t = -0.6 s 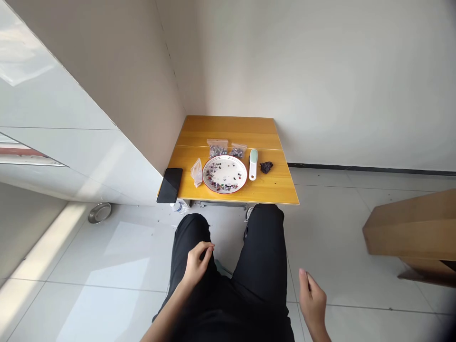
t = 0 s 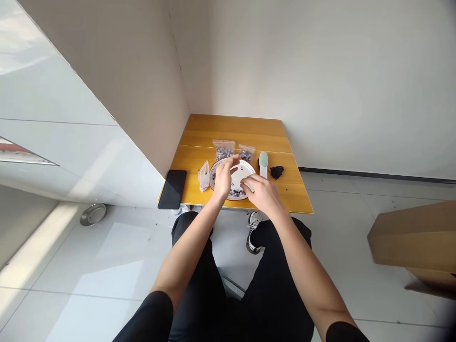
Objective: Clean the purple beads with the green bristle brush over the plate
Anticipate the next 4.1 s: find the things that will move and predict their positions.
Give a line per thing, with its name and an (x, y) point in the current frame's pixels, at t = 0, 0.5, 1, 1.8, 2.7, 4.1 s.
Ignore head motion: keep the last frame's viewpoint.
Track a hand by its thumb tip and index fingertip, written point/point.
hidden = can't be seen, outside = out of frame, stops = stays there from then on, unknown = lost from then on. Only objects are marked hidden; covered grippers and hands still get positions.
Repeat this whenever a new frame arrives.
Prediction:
handful of purple beads: hidden hidden hidden (240, 188) hidden (230, 174)
left hand: (231, 160)/(240, 158) (227, 159)/(236, 159) (222, 161)/(232, 161) (221, 159)/(230, 161) (225, 163)/(239, 164) (213, 160)/(232, 153)
right hand: (243, 186)/(243, 187) (239, 193)/(234, 189) (241, 189)/(235, 193) (242, 189)/(238, 193) (228, 177)/(224, 175) (266, 169)/(265, 160)

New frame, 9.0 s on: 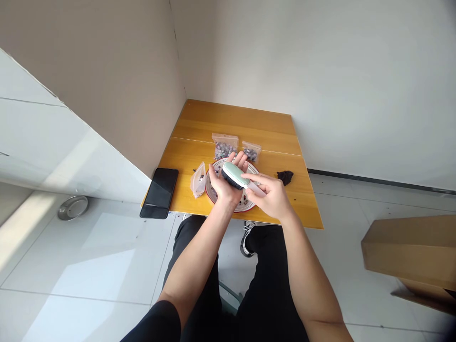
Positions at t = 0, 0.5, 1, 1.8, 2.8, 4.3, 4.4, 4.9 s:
green and white bristle brush: (239, 179) (240, 176) (243, 175) (245, 174) (254, 170) (277, 172) stops
small black cloth: (285, 177) (285, 177) (285, 177) (285, 177) (285, 177) (285, 182) (286, 180) (242, 176)
left hand: (211, 163)/(236, 152) (214, 163)/(237, 152) (213, 163)/(237, 152) (213, 162)/(238, 151) (209, 160)/(233, 150) (214, 158)/(237, 150) (214, 157)/(237, 149) (219, 158)/(245, 151)
right hand: (248, 189)/(241, 175) (249, 188)/(242, 174) (250, 187)/(244, 173) (252, 187)/(245, 173) (260, 181)/(257, 166) (281, 182)/(278, 174) (285, 181)/(281, 174) (244, 177)/(236, 169)

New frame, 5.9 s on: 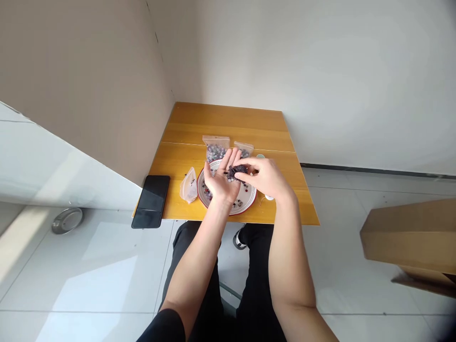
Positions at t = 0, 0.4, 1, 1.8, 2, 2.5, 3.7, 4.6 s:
small black cloth: (239, 170) (231, 173) (240, 170) (222, 176) (224, 180) (223, 181) (234, 171) (226, 175)
left hand: (208, 160)/(230, 149) (207, 162)/(231, 150) (203, 161)/(225, 148) (201, 165)/(222, 153) (200, 166)/(220, 155) (200, 167)/(220, 157) (206, 164)/(230, 157) (204, 163)/(228, 152)
right hand: (238, 175)/(233, 167) (231, 177)/(224, 172) (238, 175)/(239, 168) (224, 178)/(219, 174) (226, 182)/(222, 179) (225, 183)/(221, 180) (235, 173)/(231, 165) (227, 174)/(223, 169)

